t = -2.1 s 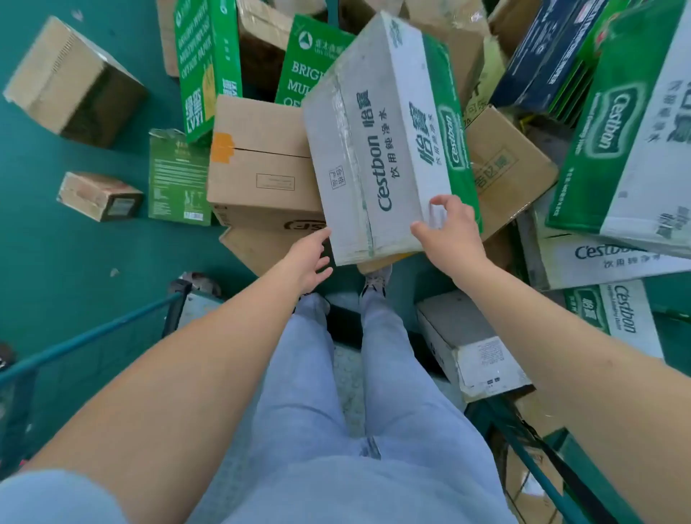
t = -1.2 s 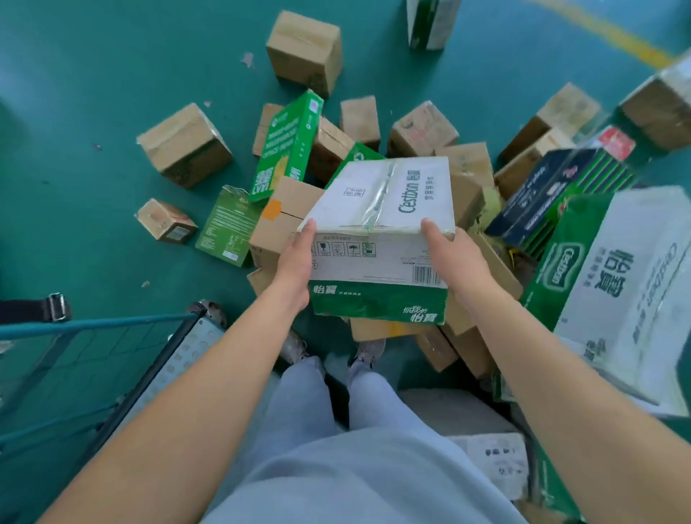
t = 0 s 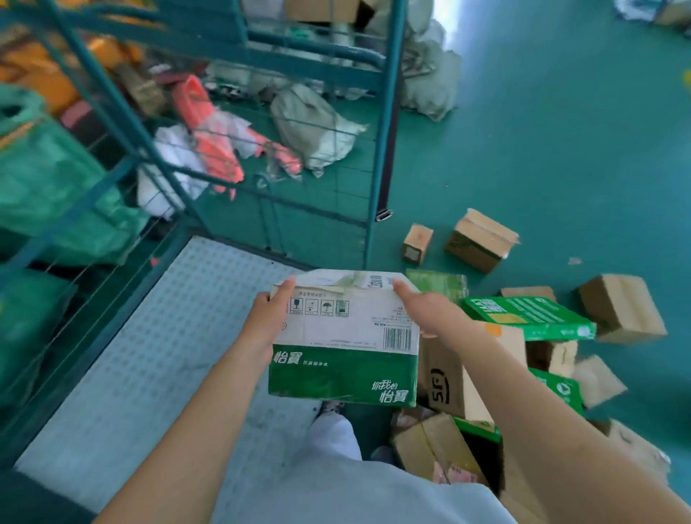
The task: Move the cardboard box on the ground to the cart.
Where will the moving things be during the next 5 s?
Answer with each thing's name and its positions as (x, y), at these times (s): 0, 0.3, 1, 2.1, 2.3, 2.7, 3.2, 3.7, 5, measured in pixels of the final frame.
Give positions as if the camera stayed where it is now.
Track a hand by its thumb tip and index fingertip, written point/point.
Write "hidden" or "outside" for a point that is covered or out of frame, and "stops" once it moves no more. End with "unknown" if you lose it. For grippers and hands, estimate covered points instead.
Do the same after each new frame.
white and green Cestbon carton: (344, 337) (287, 364) (192, 371) (99, 430) (79, 446) (67, 456) (41, 456) (49, 468) (49, 468)
left hand: (290, 275)/(280, 297) (200, 319)/(199, 345) (56, 374)/(68, 401) (48, 485)/(51, 505) (56, 506)/(57, 511) (67, 511)/outside (52, 494)/(24, 522) (72, 495)/(62, 515) outside
right hand: (405, 277)/(412, 295) (314, 285)/(342, 315) (166, 288)/(204, 302) (110, 396)/(120, 395) (105, 416)/(107, 412) (110, 436)/(105, 429) (93, 439)/(95, 431) (86, 451)/(94, 450) outside

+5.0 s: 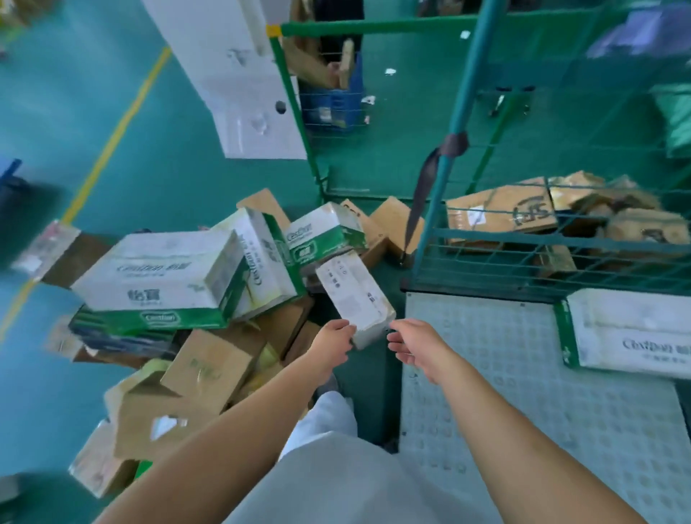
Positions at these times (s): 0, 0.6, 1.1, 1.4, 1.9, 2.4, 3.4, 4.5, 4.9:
white and green Cestbon carton: (162, 279) (162, 279) (162, 279) (161, 273) (162, 275) (164, 265) (284, 284) (598, 419) (661, 431)
left hand: (354, 332)/(356, 330) (226, 283)/(231, 286) (188, 281)/(186, 301) (188, 274)/(185, 304) (182, 268)/(182, 304) (140, 268)/(155, 292) (214, 210)/(232, 250) (655, 349)/(615, 370) (650, 378)/(627, 378)
right hand: (394, 324)/(389, 328) (256, 270)/(257, 277) (219, 254)/(221, 258) (219, 246)/(224, 248) (214, 237)/(223, 227) (183, 230)/(197, 224) (320, 206)/(354, 220) outside/(656, 499) outside/(670, 502)

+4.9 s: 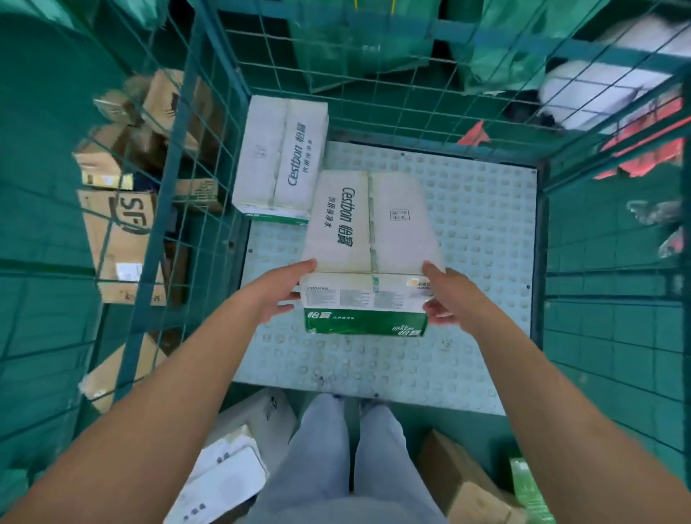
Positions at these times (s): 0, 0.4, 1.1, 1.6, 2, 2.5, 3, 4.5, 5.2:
white and green Cestbon carton: (369, 251) (366, 216) (357, 185) (360, 163) (351, 165) stops
left hand: (318, 261)/(319, 274) (323, 248)/(325, 251) (322, 226)/(324, 226) (330, 206)/(323, 208) (321, 231)/(320, 231) (276, 312)/(277, 308) outside outside outside
right hand: (426, 263)/(428, 279) (405, 247)/(403, 250) (381, 235)/(381, 231) (365, 213)/(375, 212) (357, 223)/(358, 224) (324, 300)/(323, 300) outside/(249, 516) outside outside

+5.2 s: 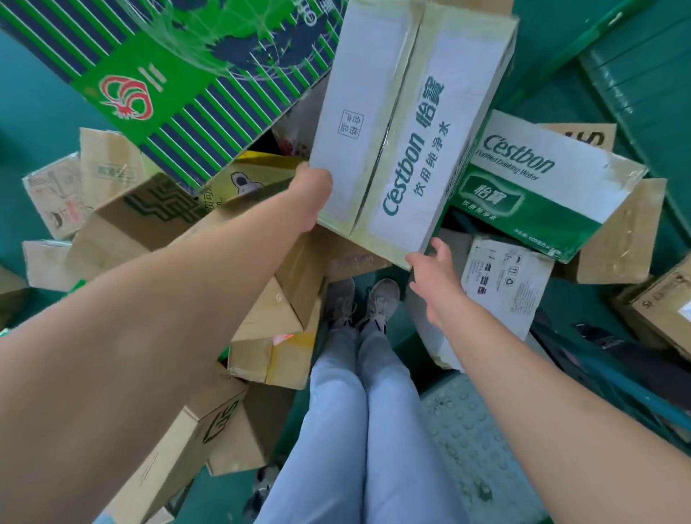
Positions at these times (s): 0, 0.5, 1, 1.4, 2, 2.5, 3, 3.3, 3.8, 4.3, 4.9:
Cestbon carton with yellowish tape: (408, 130) (408, 126) (429, 203) (441, 389) outside outside outside outside outside outside outside
left hand: (324, 197)/(317, 182) (322, 179)/(318, 177) (345, 151)/(312, 156) (388, 369)/(365, 315) outside outside outside outside outside outside outside
right hand: (410, 255)/(430, 236) (408, 239)/(437, 235) (608, 216)/(577, 235) outside outside outside outside outside outside outside outside

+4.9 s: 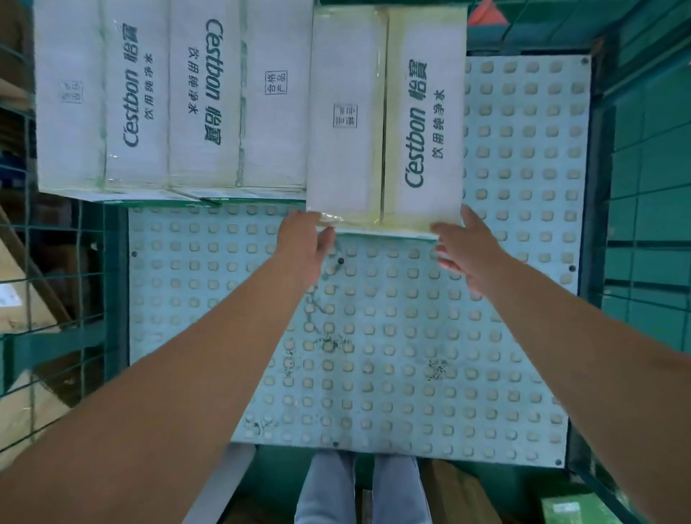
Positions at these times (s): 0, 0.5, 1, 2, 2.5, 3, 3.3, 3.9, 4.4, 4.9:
Cestbon carton with yellowish tape: (387, 119) (387, 102) (392, 83) stops
left hand: (324, 219)/(318, 212) (312, 186)/(318, 193) (310, 274)/(318, 272) unknown
right hand: (434, 227)/(462, 205) (411, 207)/(433, 186) (400, 301)/(400, 281) unknown

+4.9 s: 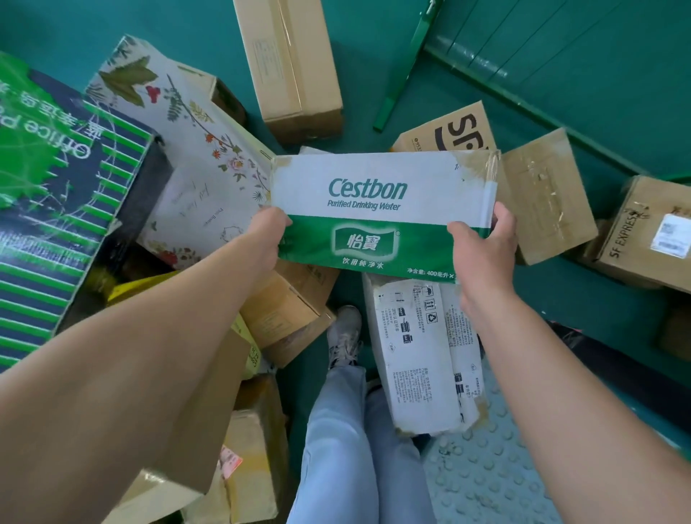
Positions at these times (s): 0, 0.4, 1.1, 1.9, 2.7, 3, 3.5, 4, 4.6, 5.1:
Cestbon carton with brown-taped corners: (382, 214) (350, 225) outside outside outside outside outside outside outside outside
left hand: (286, 225)/(280, 221) (193, 271)/(192, 258) outside unknown
right hand: (459, 227)/(490, 202) (509, 287)/(558, 258) outside outside outside outside outside outside outside outside

